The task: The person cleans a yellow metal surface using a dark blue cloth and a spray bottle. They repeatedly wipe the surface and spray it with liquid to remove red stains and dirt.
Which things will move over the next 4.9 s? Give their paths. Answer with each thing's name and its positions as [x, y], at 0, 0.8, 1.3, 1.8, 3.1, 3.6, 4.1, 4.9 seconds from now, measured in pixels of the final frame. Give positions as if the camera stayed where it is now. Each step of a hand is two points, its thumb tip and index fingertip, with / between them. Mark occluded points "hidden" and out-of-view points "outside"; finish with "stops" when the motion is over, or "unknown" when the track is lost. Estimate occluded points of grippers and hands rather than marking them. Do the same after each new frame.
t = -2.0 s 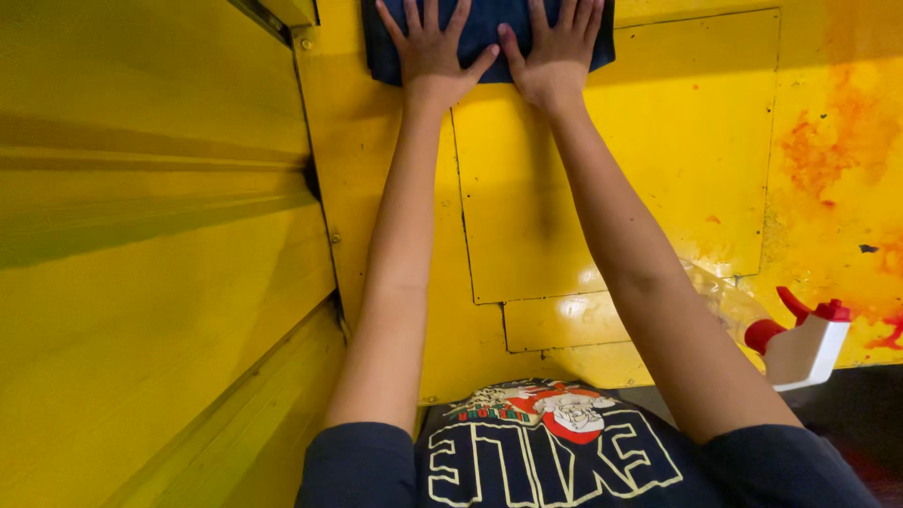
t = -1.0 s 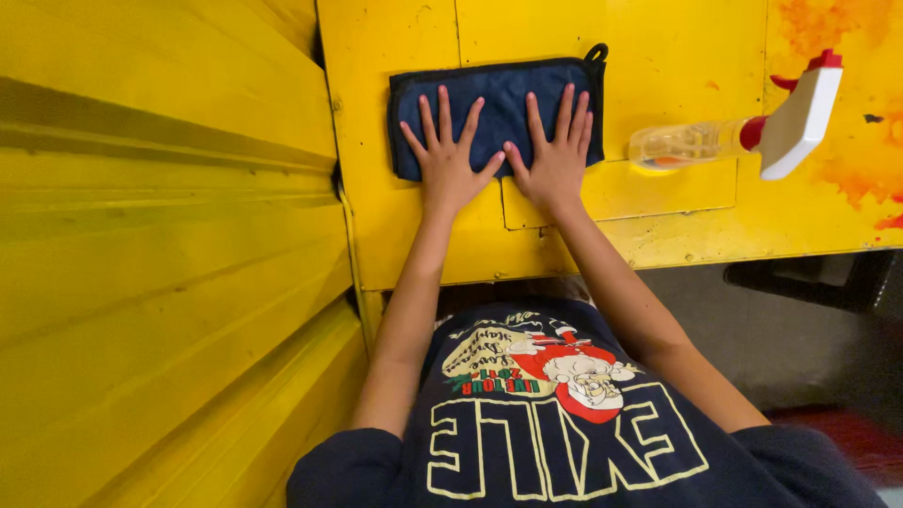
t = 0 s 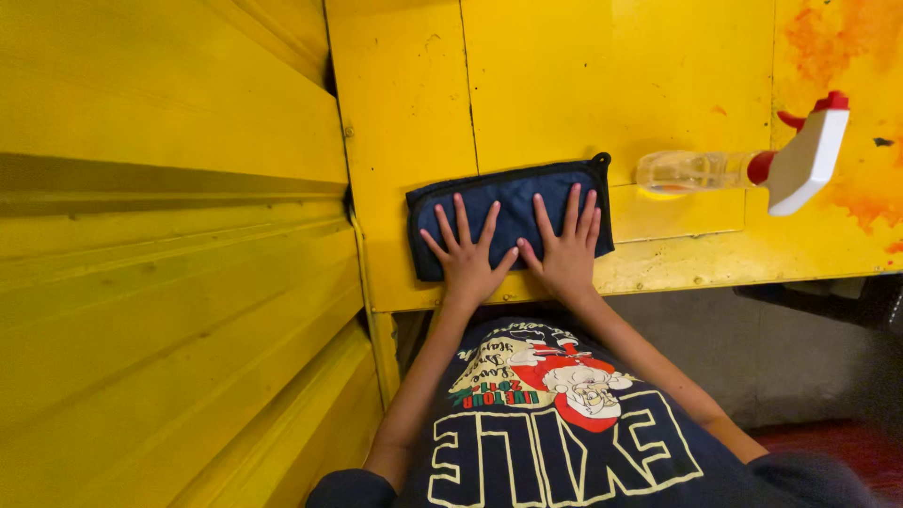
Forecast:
dark blue cloth: [509, 220] outside outside outside [529, 200] [535, 186] [529, 139] outside
left hand: [517, 250]/[496, 205] [539, 19]/outside outside outside [531, 256]/[514, 213] [536, 217]/[518, 176] [533, 162]/[514, 119] [531, 5]/outside
right hand: [519, 239]/[537, 196] outside outside outside [546, 257]/[562, 216] [547, 213]/[571, 170] [539, 157]/[564, 113] [539, 1]/outside

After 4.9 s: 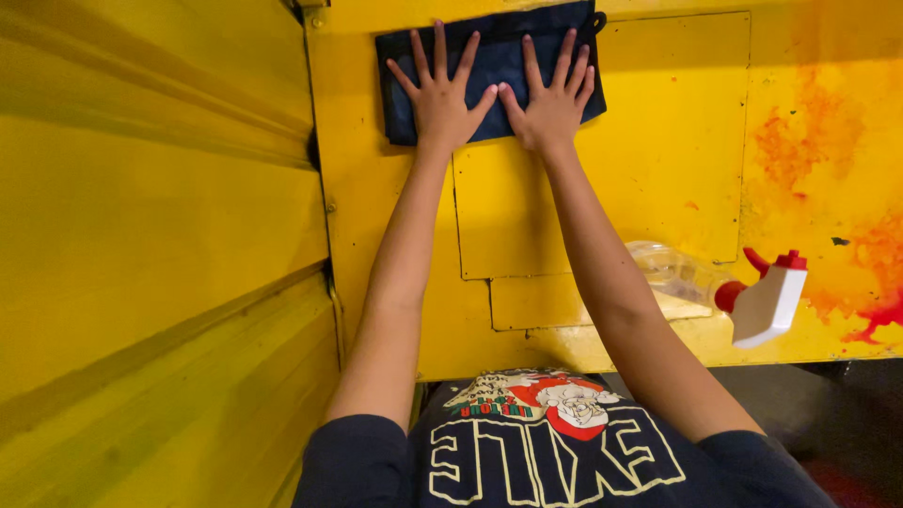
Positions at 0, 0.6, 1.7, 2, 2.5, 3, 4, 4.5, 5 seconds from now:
dark blue cloth: [490, 78] [494, 20] [478, 294] [483, 363] [489, 388] [489, 278] [493, 53] [496, 66] [476, 226]
left hand: [495, 88]/[474, 34] [500, 27]/outside [489, 314]/[459, 269] [490, 384]/[466, 344] [489, 415]/[474, 374] [487, 289]/[471, 249] [490, 51]/[471, 5] [493, 78]/[466, 35] [479, 251]/[452, 206]
right hand: [502, 86]/[527, 37] [506, 33]/outside [491, 331]/[515, 287] [496, 400]/[520, 360] [497, 417]/[527, 373] [493, 293]/[524, 246] [501, 44]/outside [506, 70]/[541, 26] [487, 245]/[509, 200]

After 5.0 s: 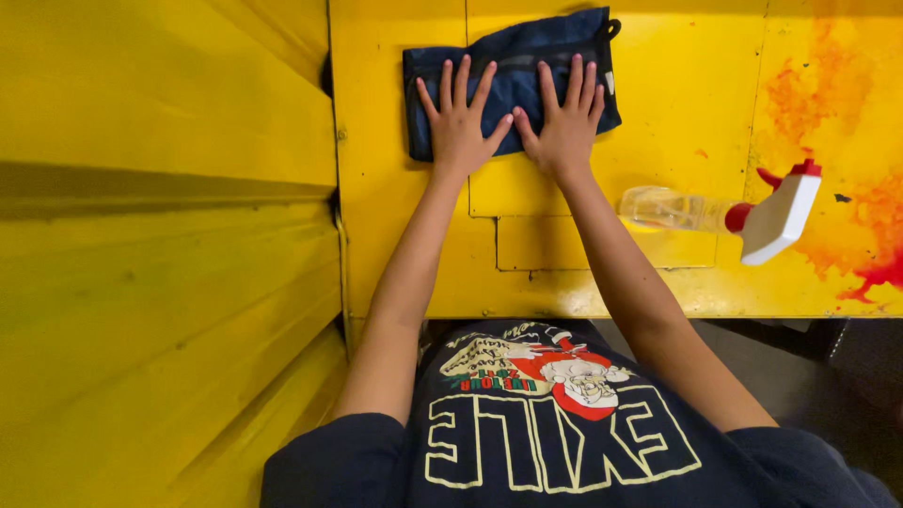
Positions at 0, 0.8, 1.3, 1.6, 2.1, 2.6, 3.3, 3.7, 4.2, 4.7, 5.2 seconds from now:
dark blue cloth: [511, 89] [507, 268] [506, 282] [483, 293] [486, 293] [489, 291] [491, 292] [489, 295] [494, 280] [525, 207] [533, 76]
clear spray bottle with white and red trigger: [728, 217] [728, 217] [728, 217] [694, 222] [606, 330] [606, 334] [736, 281] [751, 293] stops
left hand: [511, 116]/[492, 62] [502, 300]/[495, 261] [508, 309]/[501, 265] [520, 306]/[513, 265] [525, 302]/[522, 267] [529, 301]/[527, 267] [527, 301]/[525, 266] [522, 301]/[520, 267] [469, 292]/[452, 255] [517, 213]/[488, 159] [527, 79]/[496, 21]
right hand: [519, 111]/[544, 63] [509, 299]/[531, 263] [621, 263]/[703, 262] [679, 205]/[738, 168] [587, 304]/[592, 275] [588, 306]/[598, 291] [736, 251]/[800, 236] [723, 277]/[807, 304] [508, 281]/[532, 241] [532, 201]/[575, 160] [542, 69]/[585, 25]

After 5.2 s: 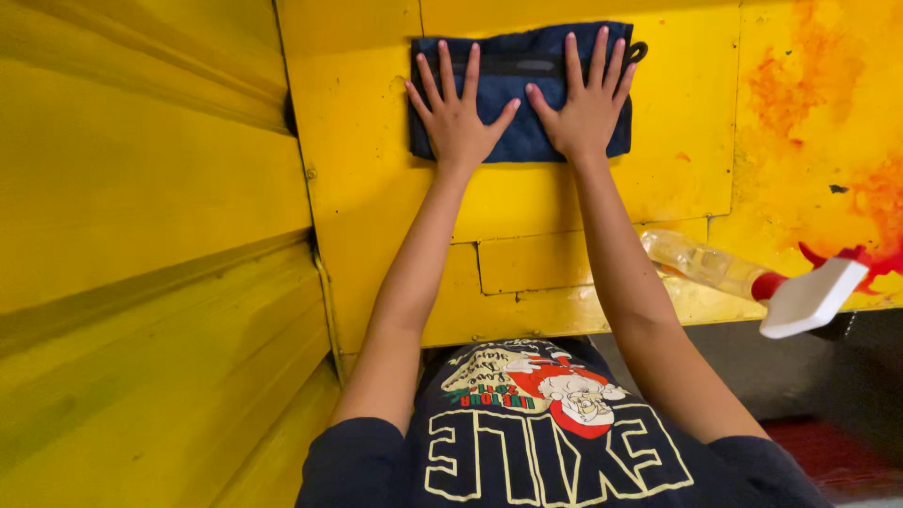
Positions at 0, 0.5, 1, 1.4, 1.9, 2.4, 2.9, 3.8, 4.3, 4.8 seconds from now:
dark blue cloth: [521, 96] outside outside [509, 75] [517, 235] [531, 356] [531, 324] [539, 110] [547, 28] [545, 14]
left hand: [515, 99]/[475, 45] outside outside [499, 84]/[455, 34] [508, 245]/[468, 206] [520, 370]/[484, 334] [528, 325]/[490, 288] [533, 103]/[531, 62] [537, 4]/outside outside

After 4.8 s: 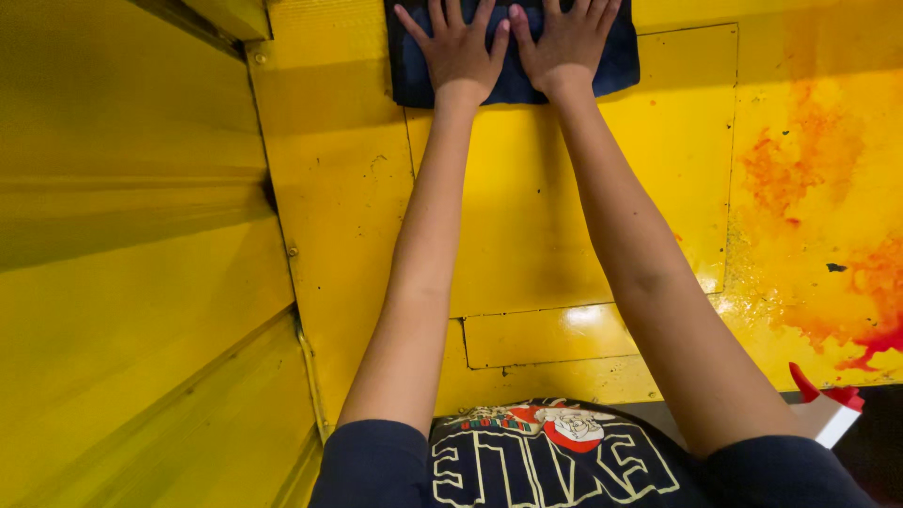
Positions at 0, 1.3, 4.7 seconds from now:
dark blue cloth: [512, 37] [515, 380] [501, 182]
left hand: [500, 23]/outside [509, 380]/[501, 350] [491, 171]/[477, 139]
right hand: [516, 12]/outside [516, 376]/[546, 338] [503, 166]/[528, 136]

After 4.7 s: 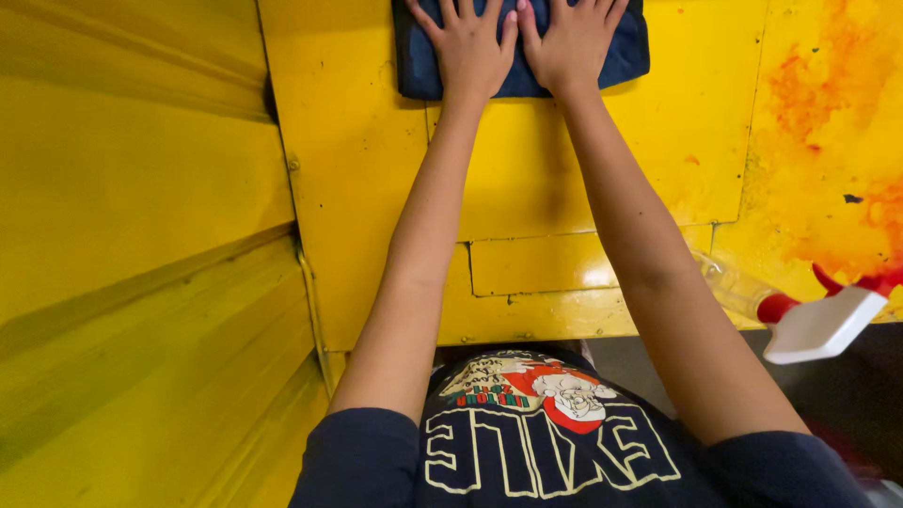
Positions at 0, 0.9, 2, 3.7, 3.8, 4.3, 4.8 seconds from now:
dark blue cloth: [519, 28] [509, 266] [509, 262] outside outside [506, 106] [507, 244]
left hand: [511, 12]/outside [502, 268]/[498, 232] [505, 259]/[504, 223] outside outside [502, 102]/[504, 62] [504, 243]/[505, 210]
right hand: [524, 8]/outside [510, 265]/[538, 225] [511, 253]/[537, 213] unknown

